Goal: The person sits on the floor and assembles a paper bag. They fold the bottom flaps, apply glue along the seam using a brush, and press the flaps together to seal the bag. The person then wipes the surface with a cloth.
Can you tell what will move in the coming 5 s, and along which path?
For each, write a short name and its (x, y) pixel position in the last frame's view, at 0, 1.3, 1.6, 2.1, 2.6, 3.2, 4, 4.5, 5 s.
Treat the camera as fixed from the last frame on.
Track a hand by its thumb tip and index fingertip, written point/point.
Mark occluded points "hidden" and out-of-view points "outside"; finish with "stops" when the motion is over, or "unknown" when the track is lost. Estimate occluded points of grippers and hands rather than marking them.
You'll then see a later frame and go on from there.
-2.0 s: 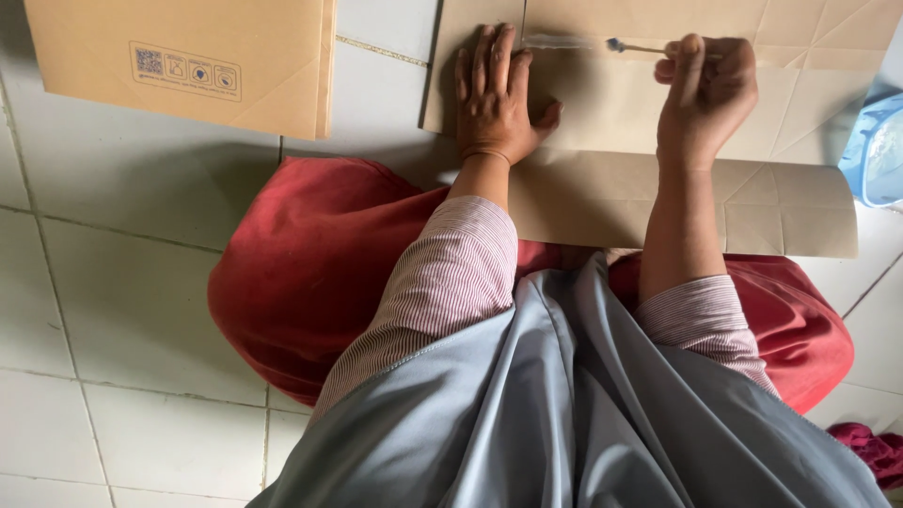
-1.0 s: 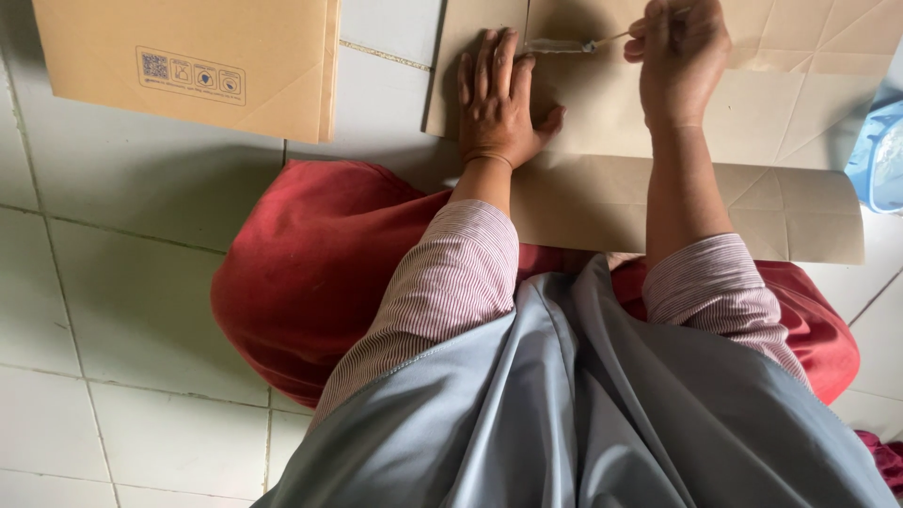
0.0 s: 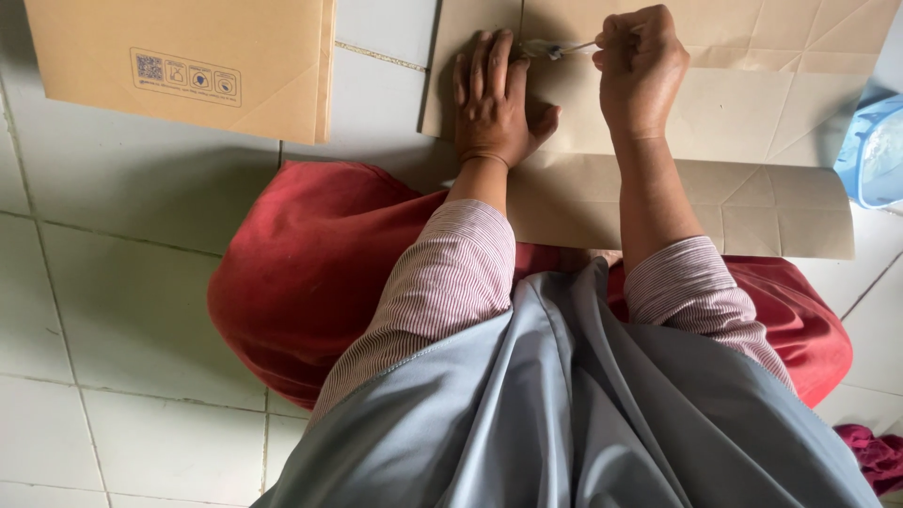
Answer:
small glue brush with wooden handle: (586, 45) (636, 56) (583, 61) (572, 67) (621, 65) (644, 63) (570, 48) (564, 49) (666, 58)
right hand: (617, 28)/(617, 35) (666, 63)/(659, 53) (609, 67)/(599, 65) (589, 86)/(577, 91) (639, 66)/(639, 78) (686, 55)/(680, 78) (603, 21)/(603, 51) (596, 21)/(595, 49) (716, 45)/(707, 68)

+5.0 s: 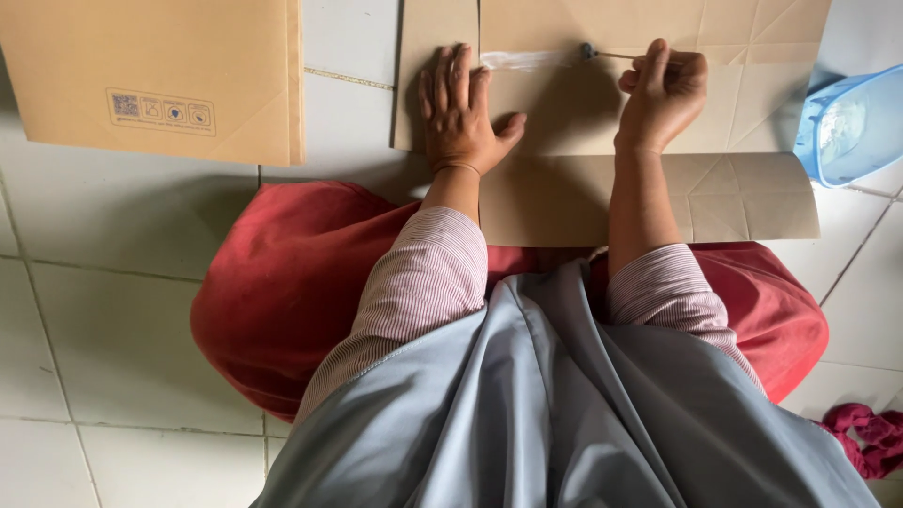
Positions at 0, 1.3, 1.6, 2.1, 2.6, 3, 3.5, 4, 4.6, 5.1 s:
small glue brush with wooden handle: (621, 56) (864, 115) (890, 113) (899, 118) (674, 73) (635, 56) (622, 51) (646, 54) (615, 60) (643, 56)
left hand: (519, 117)/(486, 73) (539, 106)/(504, 71) (537, 105)/(503, 70) (537, 105)/(502, 71) (523, 110)/(492, 69) stops
right hand: (666, 40)/(660, 63) (886, 117)/(881, 114) outside outside (690, 65)/(699, 70) (647, 44)/(652, 54) (639, 48)/(635, 52) (663, 46)/(660, 55) (630, 51)/(633, 59) (661, 48)/(662, 55)

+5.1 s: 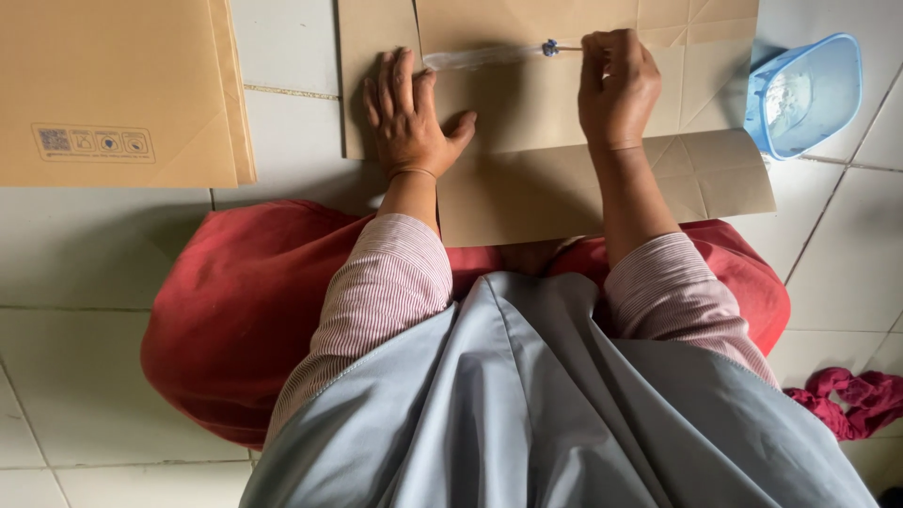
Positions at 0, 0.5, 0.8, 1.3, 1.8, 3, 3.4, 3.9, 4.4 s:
small glue brush with wooden handle: (578, 49) (768, 29) (825, 104) (808, 90) (821, 74) (669, 30) (633, 34) (578, 41) (624, 35)
right hand: (596, 40)/(596, 47) (808, 35)/(799, 37) (862, 98)/(854, 103) (835, 91)/(824, 97) (875, 68)/(865, 78) (701, 25)/(707, 49) (652, 14)/(667, 50) (590, 24)/(598, 37) (661, 21)/(645, 33)

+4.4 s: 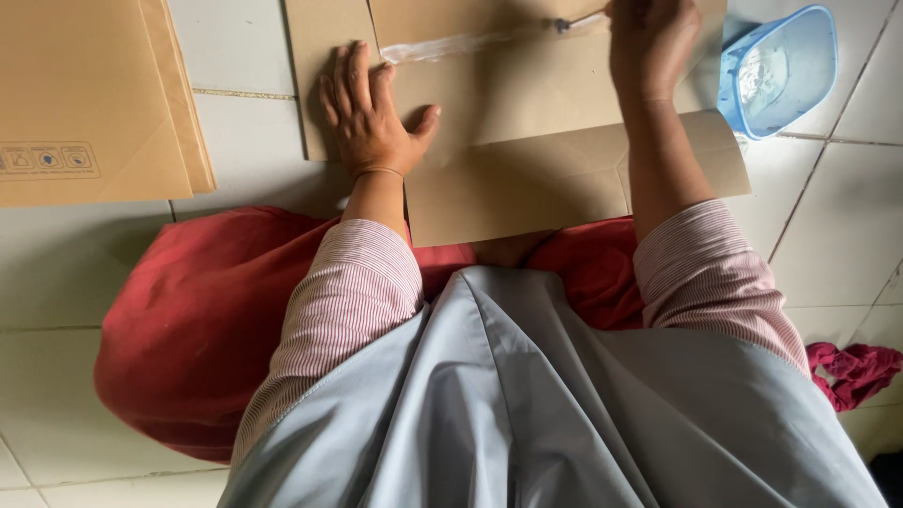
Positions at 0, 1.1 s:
small glue brush with wooden handle: (590, 17) (797, 29)
right hand: (627, 0)/(612, 14) (887, 53)/(892, 70)

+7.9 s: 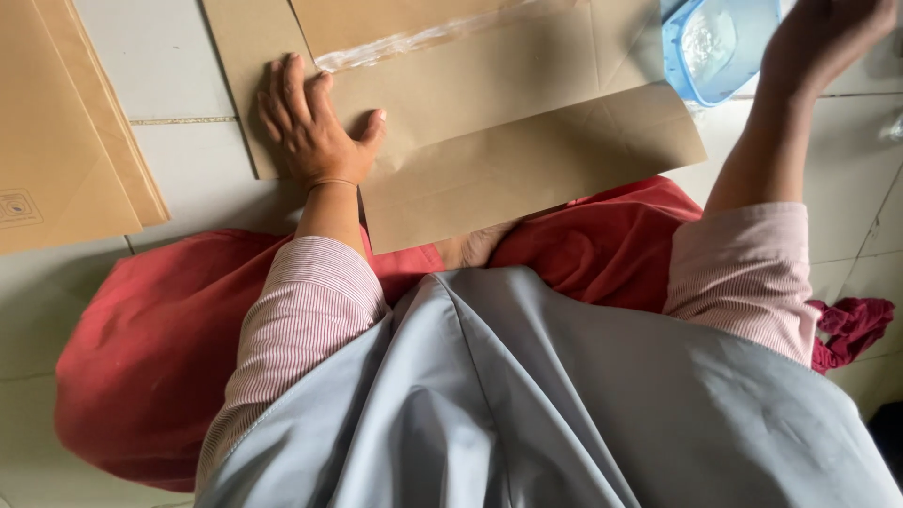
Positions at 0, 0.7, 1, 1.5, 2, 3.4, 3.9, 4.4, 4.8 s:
small glue brush with wooden handle: hidden (764, 30) (778, 56) (764, 63) (745, 73) hidden hidden hidden hidden
brown paper bag with side flap: (494, 76) (494, 76) (494, 76) (498, 97) (479, 54) (494, 35) (483, 26) (476, 30) (466, 47)
left hand: (378, 113)/(326, 81) (360, 100)/(319, 68) (346, 93)/(332, 88) (448, 234)/(419, 189) (365, 173)/(359, 180) (336, 100)/(335, 110) (330, 94)/(333, 110) (323, 91)/(327, 108) (293, 85)/(299, 96)

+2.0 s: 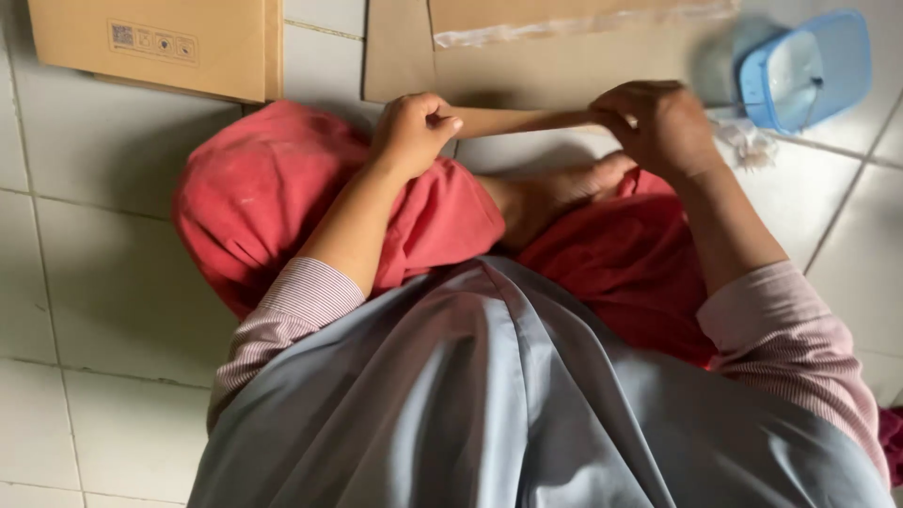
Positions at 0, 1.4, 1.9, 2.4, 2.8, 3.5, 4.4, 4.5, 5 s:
brown paper bag with side flap: (578, 49) (594, 46) (585, 38) (579, 40) (567, 51) (559, 52) stops
left hand: (455, 123)/(449, 128) (447, 67)/(442, 78) (443, 62)/(441, 77) (439, 57)/(437, 73) (419, 45)/(419, 56) stops
right hand: (595, 114)/(594, 105) (533, 48)/(538, 35) (534, 34)/(539, 25) (534, 32)/(542, 26) (523, 51)/(528, 43) (526, 48)/(534, 43) stops

